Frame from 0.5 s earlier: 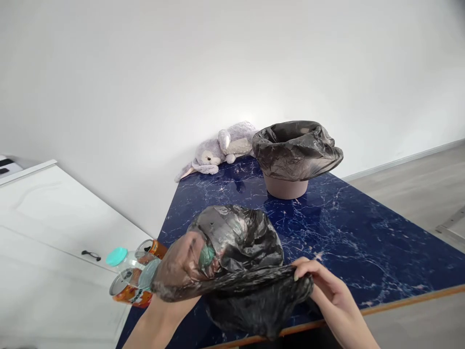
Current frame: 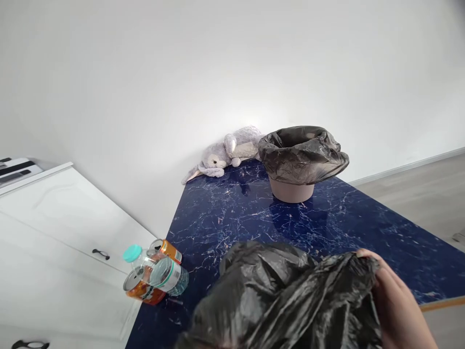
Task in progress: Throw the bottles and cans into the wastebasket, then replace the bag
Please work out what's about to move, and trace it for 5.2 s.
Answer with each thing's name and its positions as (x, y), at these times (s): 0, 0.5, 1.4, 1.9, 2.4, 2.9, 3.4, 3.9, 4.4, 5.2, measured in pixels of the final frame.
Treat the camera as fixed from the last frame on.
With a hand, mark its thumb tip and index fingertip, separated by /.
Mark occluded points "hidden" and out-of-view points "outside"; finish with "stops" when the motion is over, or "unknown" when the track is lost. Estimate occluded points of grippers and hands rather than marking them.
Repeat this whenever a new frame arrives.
loose black trash bag: (283, 305) (349, 303) (337, 304) (380, 319) (340, 290) (271, 282) (273, 283) (271, 279) (292, 277) (285, 238)
right hand: (351, 261)/(350, 257) (406, 248)/(391, 243) (370, 252)/(362, 250) (448, 258)/(441, 271) unknown

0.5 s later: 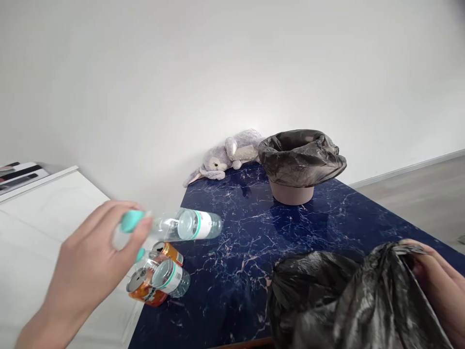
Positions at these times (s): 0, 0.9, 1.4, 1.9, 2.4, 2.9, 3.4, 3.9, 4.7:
loose black trash bag: (349, 305) (337, 307) (377, 320) (338, 292) (271, 284) (273, 285) (271, 281) (291, 279) (285, 240)
right hand: (405, 251)/(391, 245) (369, 254)/(362, 253) (442, 260)/(436, 272) unknown

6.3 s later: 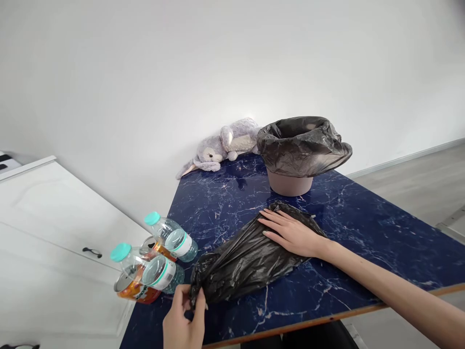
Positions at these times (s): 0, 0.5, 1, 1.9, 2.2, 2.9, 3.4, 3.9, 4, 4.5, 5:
loose black trash bag: (251, 255) (256, 246) (278, 246) (276, 244) (281, 241) (287, 253) (282, 244) (290, 241) (290, 240) (328, 219) (309, 240)
left hand: (202, 287)/(198, 295) (204, 269)/(186, 263) (264, 251)/(260, 230) (252, 259)/(256, 243) (242, 258)/(246, 248) (270, 274)/(276, 250) (281, 261)/(288, 233) (236, 228)/(244, 231) (233, 227)/(240, 231) (235, 232)/(242, 235) (237, 233)/(244, 238)
right hand: (266, 235)/(256, 220) (253, 273)/(236, 250) (274, 220)/(268, 207) (266, 252)/(262, 229) (259, 276)/(252, 267) (297, 239)/(290, 246) (267, 254)/(254, 232) (266, 249)/(256, 229) (269, 245)/(259, 227) (306, 220)/(299, 206) (293, 246)/(278, 226)

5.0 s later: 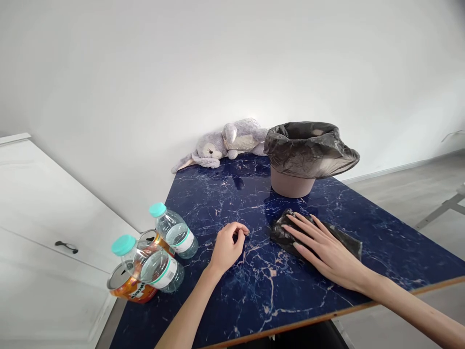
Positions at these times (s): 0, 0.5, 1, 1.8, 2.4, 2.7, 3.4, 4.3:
loose black trash bag: (316, 238) (309, 250) (318, 253) (326, 227) (352, 209) (341, 205) stops
left hand: (242, 229)/(249, 234) (265, 249)/(272, 242) (278, 268)/(286, 274) (256, 239)/(260, 263) (257, 239)/(258, 262) (258, 234)/(261, 250) (261, 212)/(252, 199) (255, 209)/(251, 199)
right hand: (299, 244)/(285, 223) (307, 230)/(301, 222) (285, 262)/(274, 241) (303, 232)/(291, 216) (331, 216)/(323, 200) (308, 221)/(296, 207) (252, 215)/(246, 200) (253, 215)/(244, 199)

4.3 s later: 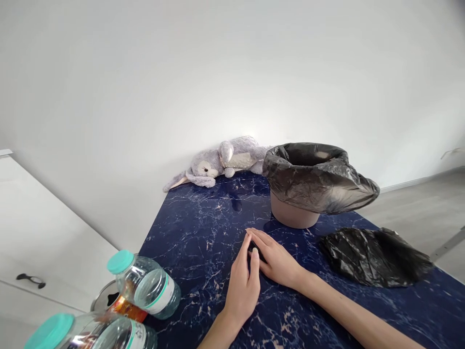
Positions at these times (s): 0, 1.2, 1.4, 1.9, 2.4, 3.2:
left hand: (257, 250)/(251, 232) (257, 251)/(252, 234) (257, 251)/(251, 234) (256, 251)/(251, 234) (245, 245)/(243, 235) (240, 243)/(244, 242)
right hand: (254, 253)/(243, 232) (253, 254)/(243, 232) (253, 254)/(243, 231) (254, 254)/(243, 232) (251, 234)/(239, 217) (281, 167)/(283, 166)

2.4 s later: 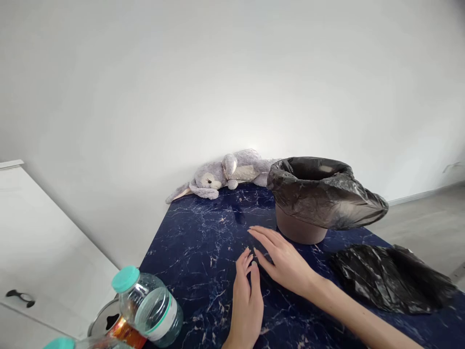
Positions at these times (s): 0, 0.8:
right hand: (259, 249)/(247, 231) (288, 181)/(290, 179)

